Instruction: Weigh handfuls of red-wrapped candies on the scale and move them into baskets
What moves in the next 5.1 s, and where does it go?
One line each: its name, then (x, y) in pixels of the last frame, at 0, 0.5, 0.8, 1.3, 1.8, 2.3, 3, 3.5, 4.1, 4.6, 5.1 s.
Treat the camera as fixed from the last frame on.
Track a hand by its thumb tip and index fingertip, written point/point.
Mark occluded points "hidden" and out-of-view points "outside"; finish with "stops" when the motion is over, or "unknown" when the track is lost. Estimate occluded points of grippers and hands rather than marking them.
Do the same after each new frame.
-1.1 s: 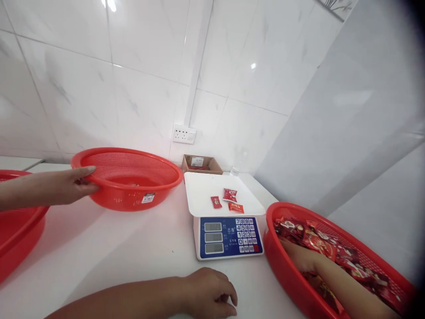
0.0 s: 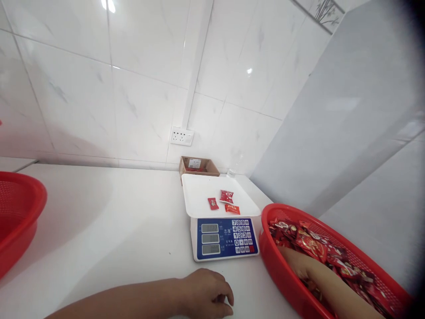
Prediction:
dark red and brown candy: hidden hidden hidden (279, 206) (232, 206) stops

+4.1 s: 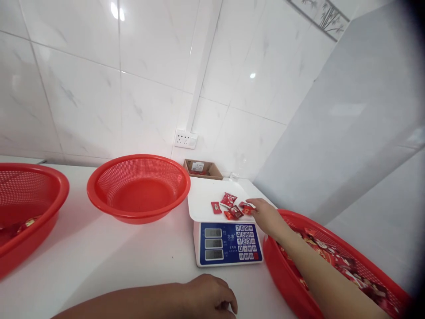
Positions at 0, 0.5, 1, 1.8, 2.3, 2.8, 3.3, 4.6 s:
orange-red candy: (228, 215) (228, 215) (228, 215) (228, 215) (231, 213) hidden hidden (180, 187)
left hand: outside/(238, 318) outside outside/(238, 318) (242, 265)/(244, 258) (234, 219)/(231, 211) (205, 201)/(216, 197) (171, 188)/(175, 186) (187, 191)/(186, 185)
right hand: (254, 209)/(244, 201) (244, 214)/(234, 207) (242, 247)/(237, 241) (232, 278)/(241, 294) (237, 277)/(246, 292) (238, 281)/(246, 294) stops

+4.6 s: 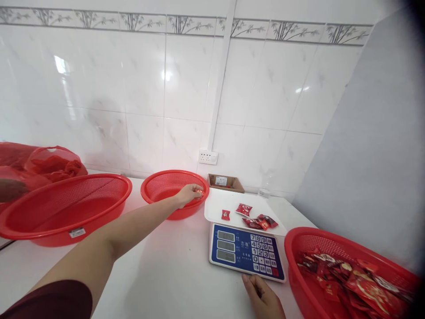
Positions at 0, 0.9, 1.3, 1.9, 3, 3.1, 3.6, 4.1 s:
small red candy: (226, 214) (226, 214) (226, 215) (208, 193) hidden hidden hidden hidden
red and black candy: (269, 221) (269, 221) (269, 221) (269, 221) (269, 221) (269, 221) (269, 221) (275, 229)
left hand: (203, 195)/(203, 190) (199, 193)/(201, 190) (229, 217)/(230, 214) (206, 198)/(211, 195) (283, 238)/(269, 225) (282, 242)/(270, 227) (275, 231)/(271, 219) (276, 240)/(273, 231)

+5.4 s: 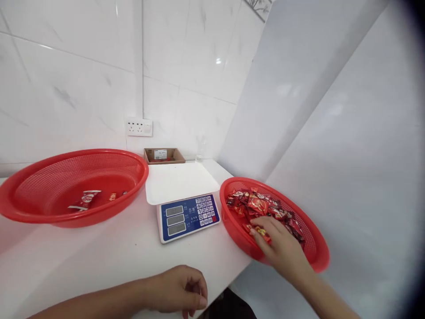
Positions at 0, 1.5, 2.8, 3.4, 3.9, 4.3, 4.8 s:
red and gold candy packet: hidden hidden hidden (213, 178) (191, 184) stops
small pinkish-red candy: hidden hidden hidden (229, 173) (205, 178) stops
left hand: (207, 308)/(203, 304) (196, 290)/(201, 284) (196, 298)/(200, 289) (193, 296)/(205, 291) (197, 297)/(202, 288) (195, 297)/(200, 291) unknown
right hand: (256, 233)/(251, 227) (239, 224)/(235, 203) (256, 228)/(253, 229) (222, 173)/(220, 172) (224, 179)/(224, 169) (282, 240)/(278, 232) (303, 250)/(296, 227)

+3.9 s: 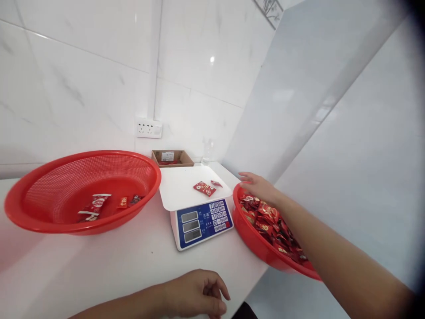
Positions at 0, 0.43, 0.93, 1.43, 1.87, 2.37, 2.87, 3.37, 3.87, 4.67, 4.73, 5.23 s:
red packet with white lettering: hidden hidden hidden hidden hidden (277, 226) (221, 190) (219, 187) stops
right hand: (241, 185)/(239, 175) (303, 249)/(296, 240) (321, 259)/(312, 235) (301, 253)/(284, 235) (308, 241)/(283, 228) (292, 219)/(278, 211) (226, 173)/(226, 173) (262, 190)/(254, 191) (298, 257)/(278, 246) (301, 262)/(275, 248) (301, 261)/(275, 248) (290, 259)/(269, 250)

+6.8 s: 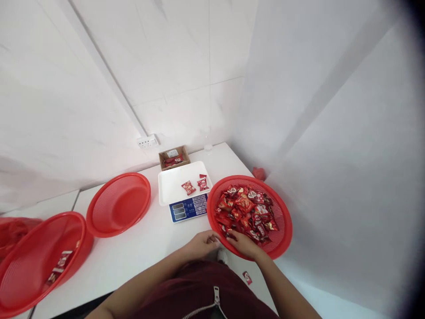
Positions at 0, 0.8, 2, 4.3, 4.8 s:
small red candy: hidden (216, 237) (166, 192) stops
left hand: (220, 248)/(223, 244) (222, 242)/(222, 237) (185, 224)/(185, 224) (169, 204)/(168, 200) (170, 200)/(169, 192)

